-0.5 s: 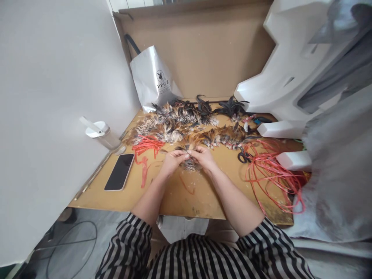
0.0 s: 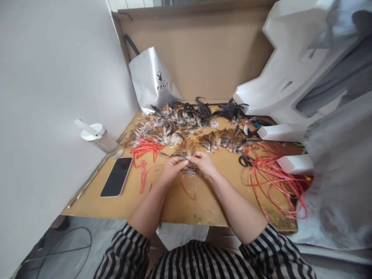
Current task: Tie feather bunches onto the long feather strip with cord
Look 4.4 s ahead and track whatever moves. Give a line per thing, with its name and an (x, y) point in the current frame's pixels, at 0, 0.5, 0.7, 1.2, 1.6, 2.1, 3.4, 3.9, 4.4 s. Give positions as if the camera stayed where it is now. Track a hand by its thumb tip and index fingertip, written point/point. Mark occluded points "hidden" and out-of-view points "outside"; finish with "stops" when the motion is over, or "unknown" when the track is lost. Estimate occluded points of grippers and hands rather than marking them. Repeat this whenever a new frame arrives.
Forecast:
brown feather bunch: (187, 149) (188, 150) (187, 150) (184, 152) (194, 145) (214, 143) (206, 146) stops
left hand: (188, 163)/(188, 162) (188, 163)/(187, 163) (187, 162)/(186, 160) (183, 161)/(183, 160) (184, 160)/(184, 155) (183, 159)/(183, 156) (174, 154)/(176, 158) (178, 155)/(178, 160) (171, 154)/(173, 158)
right hand: (188, 157)/(191, 160) (187, 158)/(189, 161) (187, 158)/(190, 161) (185, 161)/(189, 163) (195, 151)/(200, 155) (219, 142)/(224, 145) (193, 160)/(192, 161) (187, 173)/(184, 172) (180, 177)/(174, 174)

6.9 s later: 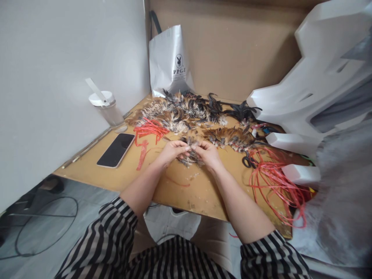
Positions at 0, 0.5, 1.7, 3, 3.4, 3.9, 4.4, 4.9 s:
brown and grey feather bunch: (191, 143) (192, 144) (192, 144) (182, 133) (182, 132) (182, 132) (181, 131) (185, 137)
left hand: (190, 148)/(189, 148) (191, 150)/(190, 150) (192, 153)/(191, 152) (183, 141)/(182, 141) (182, 141)/(182, 141) (182, 141)/(182, 141) (182, 141)/(182, 141) (186, 144)/(186, 142)
right hand: (192, 146)/(194, 147) (192, 148)/(194, 149) (191, 148)/(194, 150) (192, 157)/(191, 158) (188, 163)/(190, 163) (195, 156)/(194, 159) (193, 156)/(192, 159) (193, 144)/(194, 145)

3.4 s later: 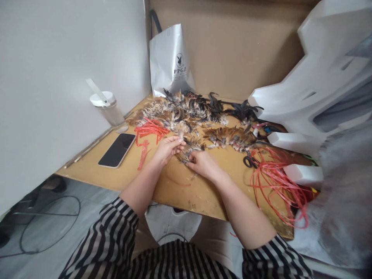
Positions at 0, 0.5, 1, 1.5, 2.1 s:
brown and grey feather bunch: (183, 132) (183, 132) (182, 132) (186, 137) (189, 138)
right hand: (189, 163)/(191, 163) (196, 156)/(195, 159) (194, 156)/(193, 159) (194, 144)/(195, 145) (190, 147)/(188, 149)

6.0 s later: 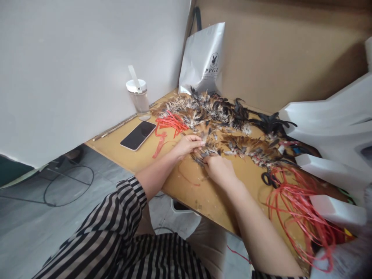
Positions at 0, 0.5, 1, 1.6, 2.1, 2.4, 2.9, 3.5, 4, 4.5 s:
left hand: (206, 143)/(203, 145) (207, 144)/(204, 146) (206, 144)/(204, 145) (208, 147)/(207, 148) stops
right hand: (209, 163)/(206, 164) (209, 161)/(208, 161) (214, 153)/(215, 155) (212, 146)/(212, 147) (211, 147)/(211, 146) (211, 146)/(212, 147) (211, 146)/(213, 146) (210, 148)/(212, 150) stops

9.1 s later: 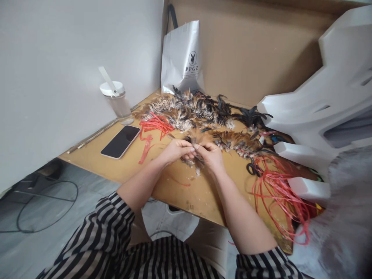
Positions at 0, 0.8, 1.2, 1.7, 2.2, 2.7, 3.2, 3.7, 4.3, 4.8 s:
brown and grey feather bunch: (197, 139) (190, 133) (195, 139) (196, 139) (187, 131) (190, 133) (195, 140) stops
left hand: (196, 149)/(196, 151) (188, 138)/(190, 139) (194, 146)/(195, 147) (196, 148)/(196, 150) (188, 137)/(187, 139) (190, 140)/(190, 142) (195, 147)/(195, 147) (195, 148)/(195, 148) (197, 148)/(197, 150) (193, 142)/(191, 146)
right hand: (196, 146)/(196, 148) (198, 151)/(198, 152) (198, 145)/(199, 145) (196, 146)/(197, 146) (190, 163)/(190, 165) (200, 146)/(199, 147) (198, 145)/(198, 145) (198, 145)/(198, 146) (197, 144)/(199, 148) (197, 160)/(199, 163)

